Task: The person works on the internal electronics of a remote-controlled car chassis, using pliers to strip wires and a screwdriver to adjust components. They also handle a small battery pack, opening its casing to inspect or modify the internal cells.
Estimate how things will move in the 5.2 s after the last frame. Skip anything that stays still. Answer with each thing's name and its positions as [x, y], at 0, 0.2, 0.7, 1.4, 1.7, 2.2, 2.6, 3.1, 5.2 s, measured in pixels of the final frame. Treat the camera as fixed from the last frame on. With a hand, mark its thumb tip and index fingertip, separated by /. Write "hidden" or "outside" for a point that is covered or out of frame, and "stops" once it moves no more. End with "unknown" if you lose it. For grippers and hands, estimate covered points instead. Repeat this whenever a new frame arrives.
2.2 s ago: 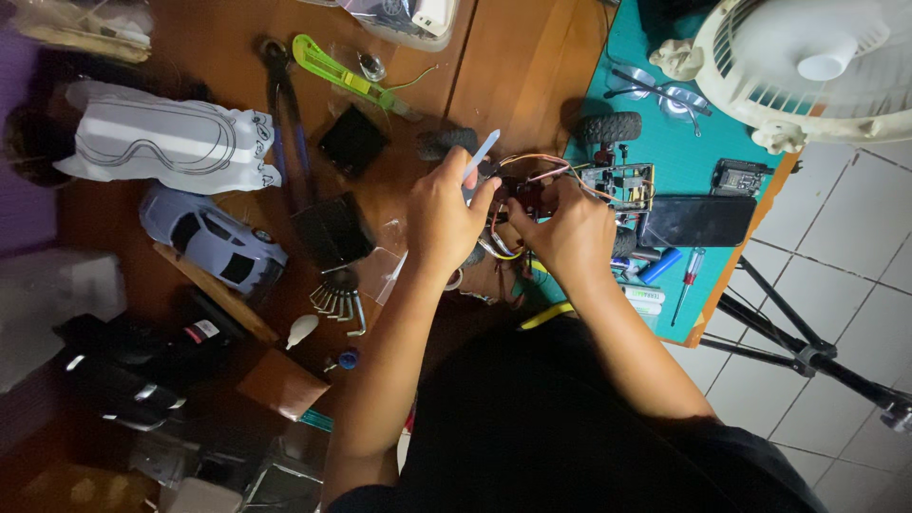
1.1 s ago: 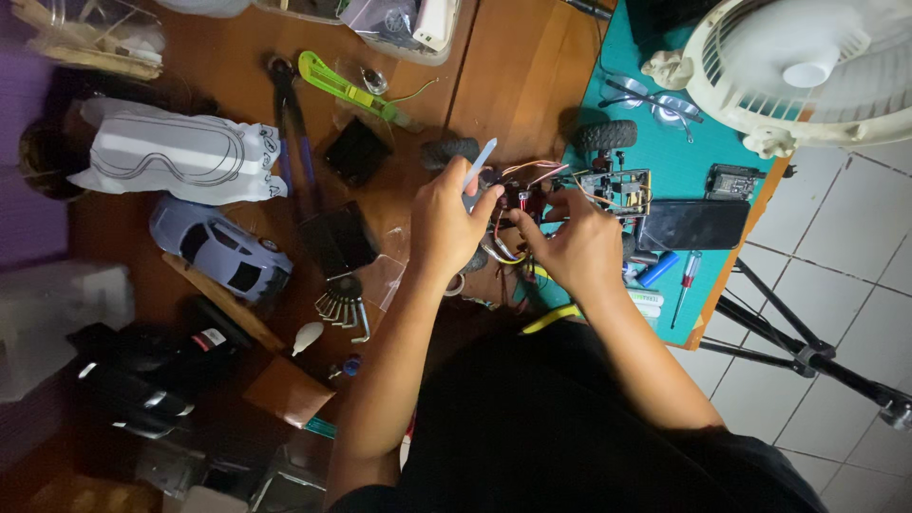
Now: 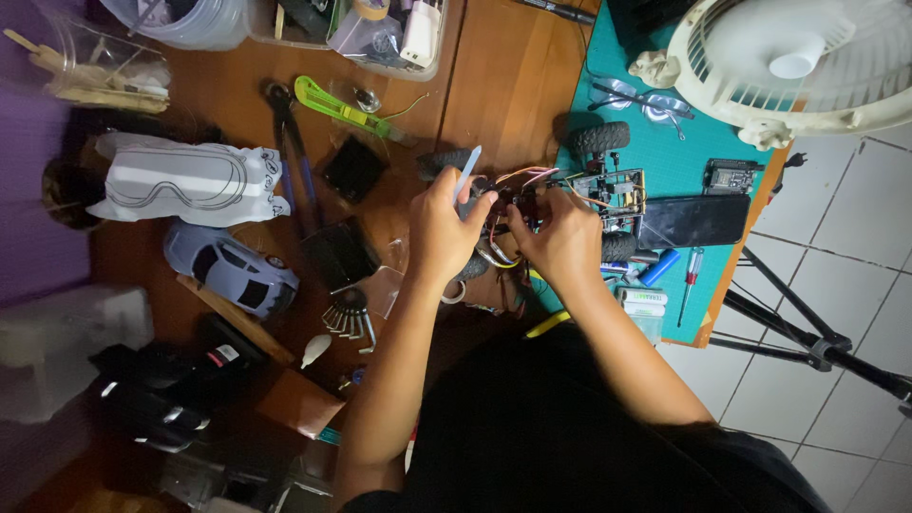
translucent hot glue stick: [463, 175] [464, 176] [466, 174] [474, 171] [475, 170] [479, 154] [537, 124] [619, 161] [326, 268]
teal lighter: [329, 436] [329, 436] [329, 436] [329, 436] [329, 436] hidden hidden hidden [327, 482]
small servo motor with ribbon wire: [482, 185] [483, 185] [484, 185] [488, 184] [489, 183] [492, 167] [532, 142] [589, 194] hidden
RC car chassis with wheels and wiring: [527, 205] [530, 205] [535, 206] [547, 219] [550, 222] [555, 226] [493, 317] stops
left hand: [495, 193]/[464, 195] [495, 193]/[465, 197] [498, 194]/[465, 197] [501, 186]/[467, 192] [503, 185]/[469, 191] [502, 174]/[472, 177] [535, 155]/[511, 144] [577, 206]/[563, 170] [341, 463]/[348, 468]
right hand: [514, 209]/[539, 208] [515, 208]/[539, 208] [551, 226]/[574, 213] [553, 216]/[563, 197] [554, 211]/[561, 191] [560, 199]/[557, 176] [679, 209]/[664, 198] [620, 216]/[611, 194] [505, 262]/[510, 248]

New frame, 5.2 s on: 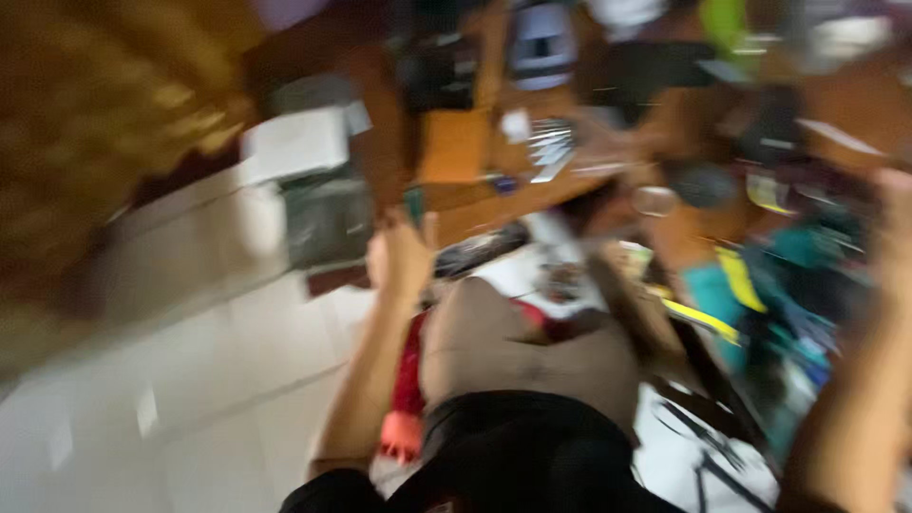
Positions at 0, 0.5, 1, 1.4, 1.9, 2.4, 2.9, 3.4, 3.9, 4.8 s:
teal lighter: [415, 207] [470, 175] [833, 110] [840, 98] [837, 79] outside [911, 14] outside [911, 14] outside
left hand: [426, 215]/[408, 232] [466, 202]/[480, 180] [899, 59]/[805, 129] [871, 61]/[804, 127] [871, 33]/[811, 111] outside outside/[892, 36] outside/[895, 30] outside/[865, 49] outside/[874, 54]
right hand: [860, 185]/[886, 176] [898, 131]/outside outside outside outside outside outside outside outside outside

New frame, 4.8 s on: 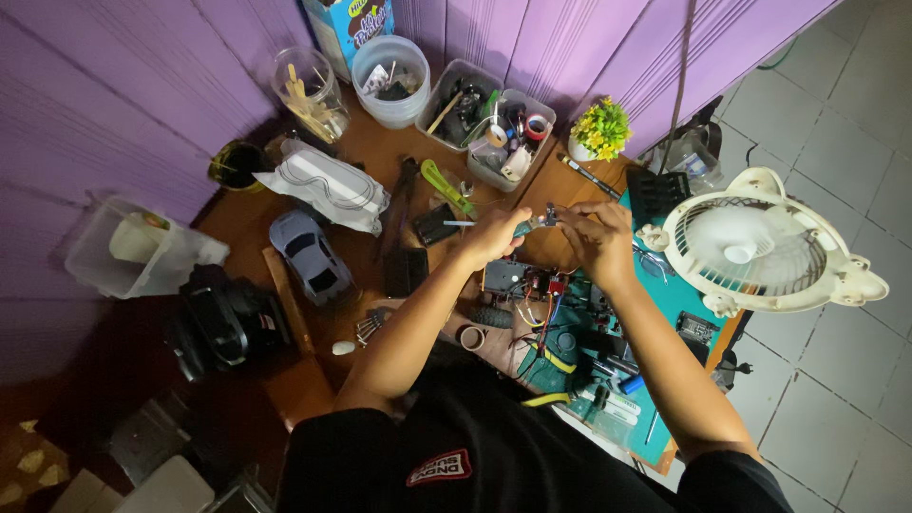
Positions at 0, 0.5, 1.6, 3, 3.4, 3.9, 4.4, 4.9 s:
teal lighter: [524, 227] [525, 226] [525, 231] [466, 230] [470, 234] [469, 246] stops
small servo motor with ribbon wire: [551, 215] [551, 216] [552, 219] [609, 284] [620, 313] [611, 304] [609, 304] [605, 298]
left hand: [528, 211]/[521, 239] [528, 210]/[519, 238] [530, 213]/[516, 244] [469, 233]/[463, 227] [476, 239]/[466, 231] [473, 255]/[466, 241] stops
right hand: [561, 229]/[558, 210] [560, 230]/[558, 211] [562, 233]/[562, 218] [610, 284]/[618, 277] [617, 313]/[626, 308] [619, 315]/[613, 303] [617, 319]/[612, 309] [612, 316]/[609, 302]

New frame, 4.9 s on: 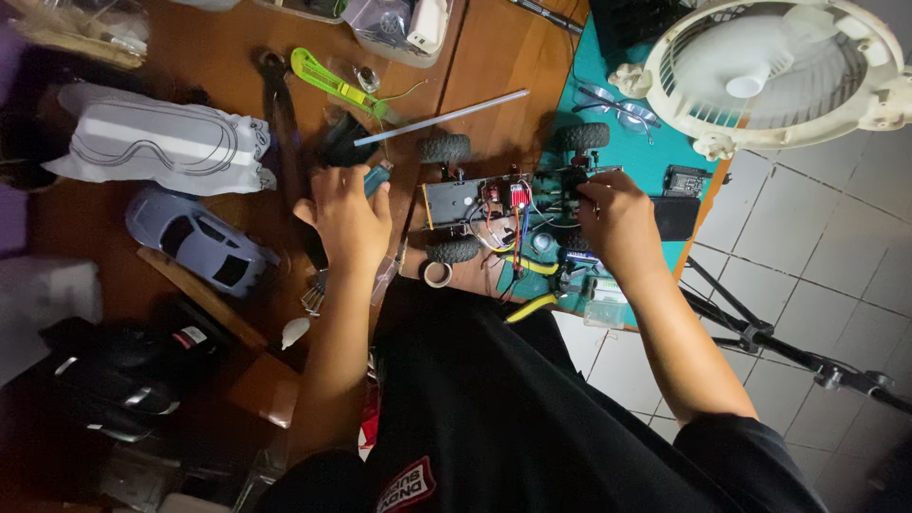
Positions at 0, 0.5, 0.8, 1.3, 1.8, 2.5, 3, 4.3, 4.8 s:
teal lighter: [376, 180] [381, 185] [389, 188] [384, 203] stops
small servo motor with ribbon wire: [574, 181] [578, 189] [583, 192] [607, 189] [585, 188] [577, 188] stops
left hand: [387, 188]/[372, 177] [383, 197]/[374, 186] [378, 197]/[374, 182] [389, 210]/[375, 179] [454, 247]/[440, 234] [463, 258]/[448, 243] [461, 255]/[447, 239] [461, 257]/[445, 240] [462, 249]/[430, 206]
right hand: [586, 204]/[580, 186] [615, 199]/[621, 189] [618, 215]/[627, 205] [616, 212]/[619, 193] [604, 210]/[594, 195] [591, 210]/[587, 192] [589, 210]/[585, 192] [578, 205]/[576, 183] [585, 208]/[572, 185]

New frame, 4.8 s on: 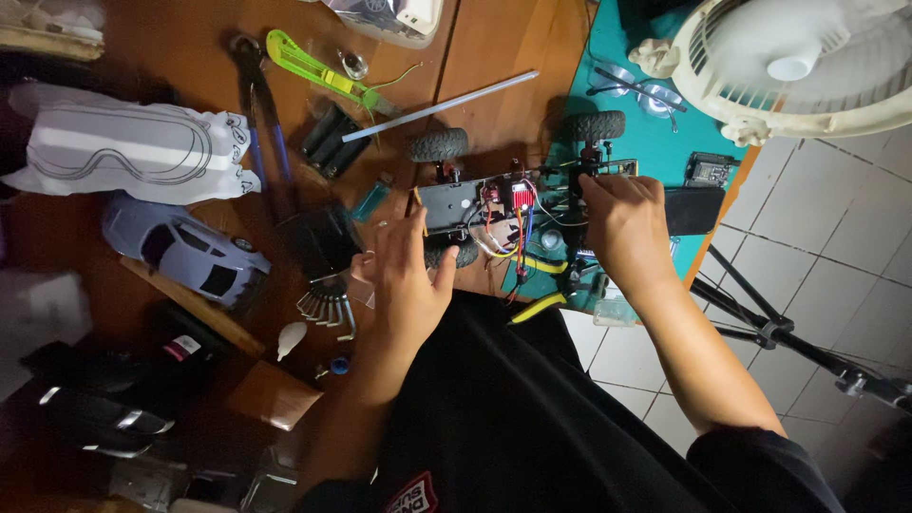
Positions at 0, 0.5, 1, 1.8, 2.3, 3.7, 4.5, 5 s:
small servo motor with ribbon wire: [580, 182] [579, 183] [577, 182] [583, 179] [579, 170] [582, 156] [576, 156] [573, 156]
RC car chassis with wheels and wiring: [524, 198] [525, 200] [524, 199] [524, 198] [521, 191] [521, 179] [516, 180] [514, 179]
left hand: [456, 249]/[420, 204] [452, 251]/[420, 207] [455, 250]/[422, 207] [453, 249]/[418, 202] [455, 248]/[422, 202] [567, 176]/[576, 139] [566, 178]/[571, 143] [564, 175]/[569, 140]
right hand: [594, 203]/[580, 177] [596, 204]/[581, 179] [586, 202]/[579, 180] [608, 183]/[607, 144] [592, 181]/[580, 159] [593, 183]/[594, 150] [586, 184]/[590, 151] [584, 184]/[588, 150]

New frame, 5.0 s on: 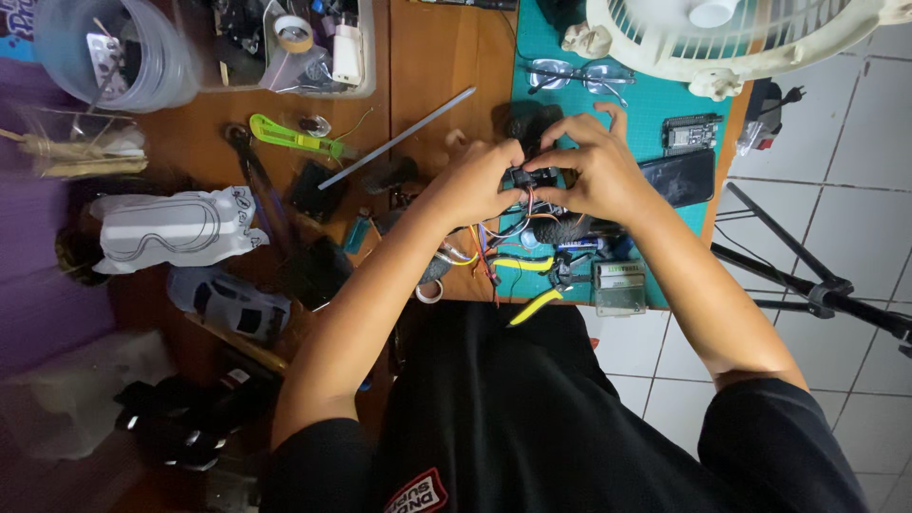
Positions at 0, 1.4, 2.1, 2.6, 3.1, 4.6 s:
small servo motor with ribbon wire: [523, 178] hidden hidden [541, 194] stops
RC car chassis with wheels and wiring: [492, 208] [462, 133] stops
left hand: [523, 197]/[517, 165] [435, 433]/[419, 436] [466, 372]/[459, 363] [489, 291]/[474, 276] [491, 316]/[488, 310] [480, 330]/[474, 316]
right hand: [540, 202]/[530, 171] [643, 331]/[644, 314] [571, 372]/[567, 356] [535, 361]/[526, 348] [539, 363]/[527, 348] [509, 260]/[514, 246]

